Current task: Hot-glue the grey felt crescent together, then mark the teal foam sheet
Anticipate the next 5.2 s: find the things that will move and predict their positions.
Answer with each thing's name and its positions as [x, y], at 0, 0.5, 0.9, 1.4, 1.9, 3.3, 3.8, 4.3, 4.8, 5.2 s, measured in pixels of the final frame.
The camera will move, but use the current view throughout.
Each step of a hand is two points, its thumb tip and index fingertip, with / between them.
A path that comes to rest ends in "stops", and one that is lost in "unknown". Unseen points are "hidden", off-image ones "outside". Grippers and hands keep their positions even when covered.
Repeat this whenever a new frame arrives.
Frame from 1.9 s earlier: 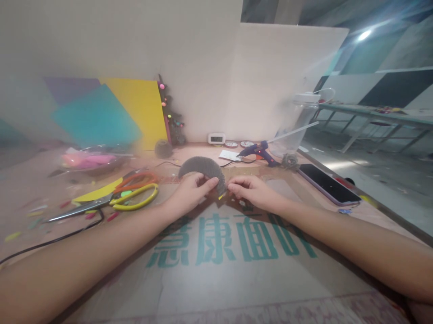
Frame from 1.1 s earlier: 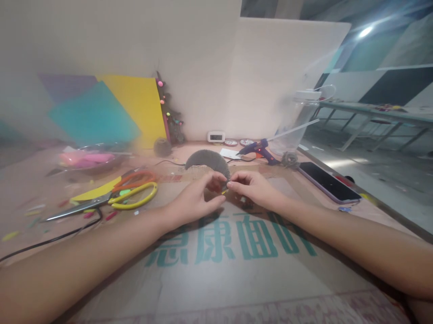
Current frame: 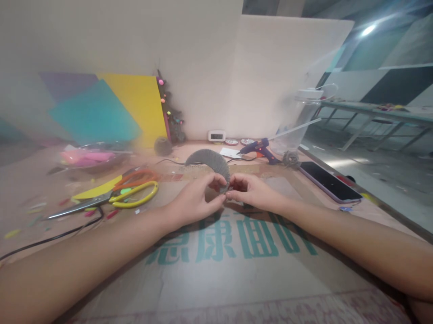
grey felt crescent: [212, 159] [213, 160] [212, 159] [213, 159] [207, 158] [209, 171] [203, 163] [206, 165] [206, 163] [215, 165]
left hand: [222, 196]/[225, 187] [219, 197]/[225, 187] [221, 195]/[226, 188] [221, 194]/[226, 188] [221, 187]/[224, 183] [225, 186]/[221, 191] [217, 173]/[212, 188] [219, 176]/[214, 189] [218, 174]/[212, 188] [221, 181]/[214, 189]
right hand: [225, 196]/[228, 193] [225, 193]/[229, 195] [226, 191]/[231, 194] [226, 194]/[230, 195] [226, 189]/[224, 188] [229, 182]/[231, 189] [224, 191]/[223, 190] [225, 192]/[226, 197] [231, 176]/[227, 177] [227, 188]/[228, 191]

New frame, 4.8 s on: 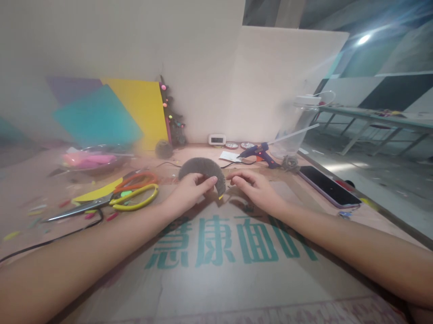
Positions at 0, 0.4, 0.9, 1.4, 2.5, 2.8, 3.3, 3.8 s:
grey felt crescent: [206, 167] [216, 169] [222, 178] [213, 181] [197, 160] stops
left hand: [218, 177]/[212, 191] [221, 185]/[214, 192] [226, 189]/[230, 188] [216, 178]/[213, 193] [209, 170]/[204, 181] [209, 170]/[204, 180] [213, 173]/[207, 180] [215, 176]/[209, 180]
right hand: [231, 180]/[227, 180] [227, 192]/[228, 195] [232, 195]/[223, 192] [232, 196]/[223, 201] [230, 191]/[232, 194] [236, 180]/[236, 182] [265, 155]/[270, 153] [263, 161]/[263, 153]

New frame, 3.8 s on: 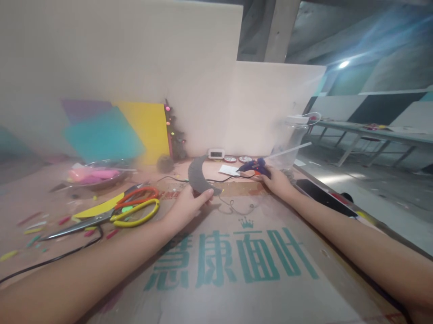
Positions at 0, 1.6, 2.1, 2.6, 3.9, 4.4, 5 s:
blue hot glue gun: [254, 166] [242, 183] [242, 183] hidden [245, 192] stops
left hand: [214, 190]/[209, 195] [213, 190]/[208, 198] [215, 191]/[210, 196] [213, 190]/[208, 196] [202, 178]/[200, 184] stops
right hand: [260, 175]/[260, 167] [244, 187]/[239, 181] [243, 187]/[241, 183] unknown

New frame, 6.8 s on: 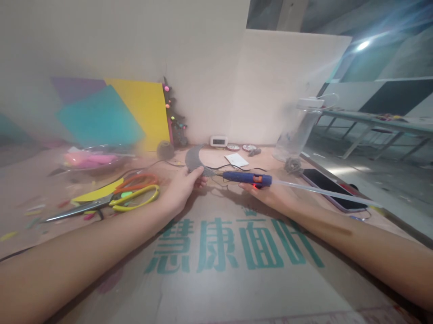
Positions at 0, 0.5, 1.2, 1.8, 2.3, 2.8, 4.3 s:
grey felt crescent: [193, 159] [194, 159] [197, 161] [199, 161] [198, 162] [199, 164] [207, 169]
blue hot glue gun: [248, 178] [248, 177] [259, 156] [256, 153] stops
left hand: [205, 167]/[202, 172] [207, 168]/[203, 173] [211, 169]/[205, 176] [212, 170]/[206, 177] [214, 175]/[210, 180] [217, 177]/[211, 184] [220, 183]/[214, 188]
right hand: [245, 184]/[248, 184] [241, 182]/[242, 181] [262, 162]/[261, 160] [265, 162]/[264, 153] [256, 157]/[255, 162] [230, 195]/[227, 199] [239, 186]/[227, 182]

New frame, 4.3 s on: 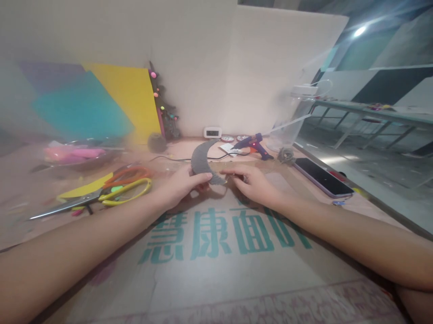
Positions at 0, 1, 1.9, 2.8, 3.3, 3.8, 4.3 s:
grey felt crescent: [200, 160] [222, 169] [216, 220] [213, 208] [207, 195] [225, 207] [226, 212]
left hand: [213, 174]/[208, 179] [217, 176]/[200, 191] [220, 183]/[223, 186] [213, 172]/[208, 160] [204, 162]/[199, 155] [217, 179]/[214, 162] [219, 179]/[219, 172]
right hand: [233, 176]/[220, 173] [233, 168]/[233, 174] [231, 172]/[227, 178] [229, 173]/[231, 179] [240, 164]/[237, 157] [222, 183]/[221, 185] [222, 190]/[228, 195]

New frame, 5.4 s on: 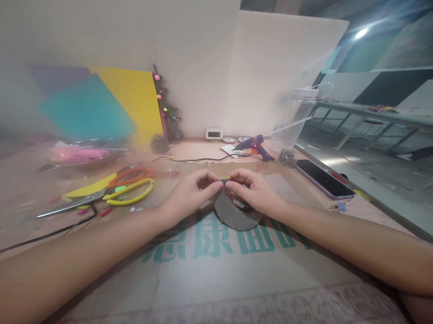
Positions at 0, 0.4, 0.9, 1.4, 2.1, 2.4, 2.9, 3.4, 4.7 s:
grey felt crescent: [229, 214] [231, 218] [230, 217] [229, 215] [230, 219] [229, 217] [229, 218] [228, 214] [218, 180]
left hand: [223, 184]/[221, 186] [224, 186]/[221, 190] [223, 182]/[218, 192] [222, 181]/[219, 182] [224, 184]/[218, 193] [217, 178]/[216, 191] [221, 183]/[219, 187] [222, 182]/[214, 188] [213, 190]/[218, 193]
right hand: [225, 183]/[228, 185] [226, 184]/[228, 186] [226, 183]/[229, 186] [225, 185]/[230, 191] [224, 190]/[227, 192] [223, 187]/[228, 191] [224, 188]/[225, 190] [225, 185]/[229, 191] [228, 181]/[223, 171]

